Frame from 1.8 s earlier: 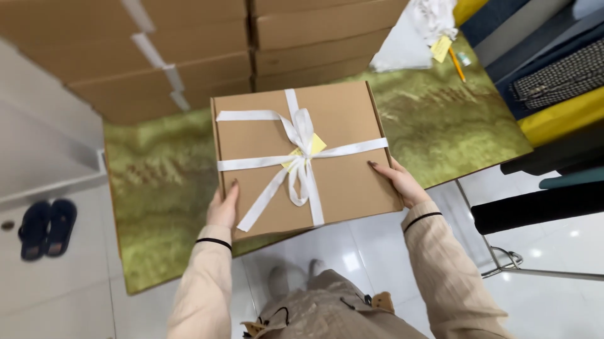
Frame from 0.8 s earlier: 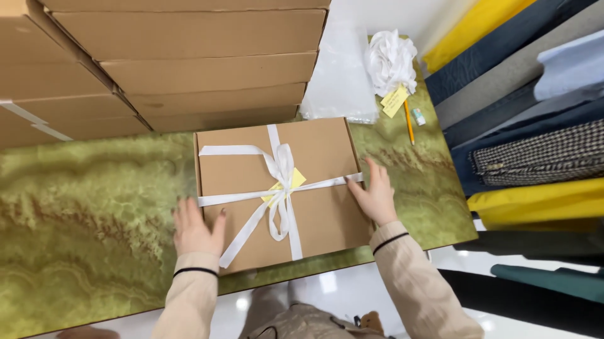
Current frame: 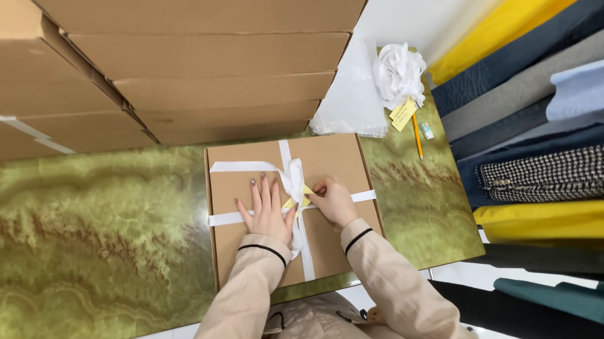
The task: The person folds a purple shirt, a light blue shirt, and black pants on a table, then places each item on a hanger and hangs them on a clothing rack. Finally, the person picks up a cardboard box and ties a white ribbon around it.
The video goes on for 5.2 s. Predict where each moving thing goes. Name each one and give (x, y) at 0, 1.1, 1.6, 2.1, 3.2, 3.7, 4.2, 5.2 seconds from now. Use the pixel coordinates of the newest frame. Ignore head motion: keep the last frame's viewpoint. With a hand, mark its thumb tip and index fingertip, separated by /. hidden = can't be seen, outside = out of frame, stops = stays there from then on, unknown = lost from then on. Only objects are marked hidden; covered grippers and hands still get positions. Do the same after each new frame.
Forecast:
yellow paper note: (301, 197) (360, 167) (406, 128) (405, 111) stops
left hand: (296, 205)/(276, 183) (307, 201)/(282, 173) (311, 194)/(297, 170) (312, 192)/(300, 167) (290, 206)/(274, 183) (280, 207)/(274, 186) (294, 212)/(278, 186) (267, 210)/(270, 188)
right hand: (308, 198)/(316, 192) (374, 165)/(379, 171) (417, 132)/(420, 134) (416, 115)/(418, 113) (300, 184)/(301, 179) (296, 188)/(297, 186) (297, 189)/(296, 185) (286, 221)/(281, 208)

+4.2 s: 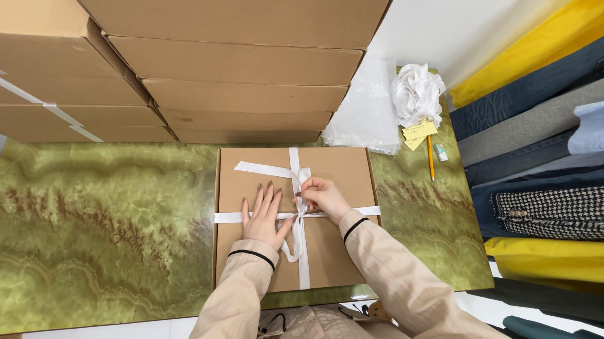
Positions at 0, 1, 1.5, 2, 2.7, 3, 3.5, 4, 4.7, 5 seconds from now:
white ribbon: (299, 211) (295, 216) (295, 214) (298, 212) (298, 212) (296, 203) (290, 197) (293, 209) (301, 211) (302, 212)
left hand: (294, 218)/(281, 191) (269, 213)/(274, 192) (264, 207)/(269, 189) (292, 218)/(281, 185) (291, 214)/(283, 188) (293, 215)/(282, 187) (293, 211)/(280, 188) (290, 221)/(281, 194) (293, 232)/(286, 228) (269, 202)/(266, 200)
right hand: (299, 196)/(299, 191) (285, 225)/(281, 212) (286, 217)/(284, 215) (295, 201)/(294, 199) (296, 193)/(293, 192) (280, 160)/(278, 161) (247, 70)/(243, 71) (285, 218)/(293, 205) (335, 196)/(333, 197) (356, 184)/(356, 187)

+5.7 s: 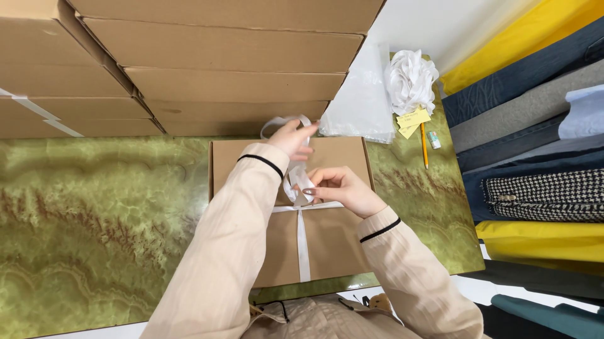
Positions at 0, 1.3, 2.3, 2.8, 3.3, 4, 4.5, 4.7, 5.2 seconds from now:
white ribbon: (298, 193) (295, 204) stops
left hand: (320, 122)/(296, 122) (207, 158)/(203, 160) (295, 214)/(294, 212) (295, 215)/(292, 219) (295, 216)/(293, 217) (293, 219)/(298, 197) stops
right hand: (307, 196)/(307, 196) (300, 205)/(302, 204) (312, 205)/(311, 207) (321, 207)/(325, 214) (305, 216)/(303, 210) (305, 217)/(305, 211) (304, 216)/(303, 211) stops

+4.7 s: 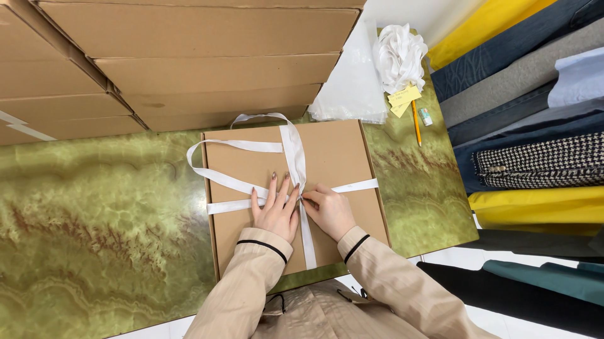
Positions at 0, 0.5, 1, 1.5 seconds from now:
left hand: (296, 209)/(299, 187) (296, 210)/(299, 188) (292, 200)/(293, 194) (297, 194)/(299, 192)
right hand: (306, 203)/(303, 199) (304, 201)/(304, 201) (316, 204)/(316, 198) (303, 208)/(305, 206)

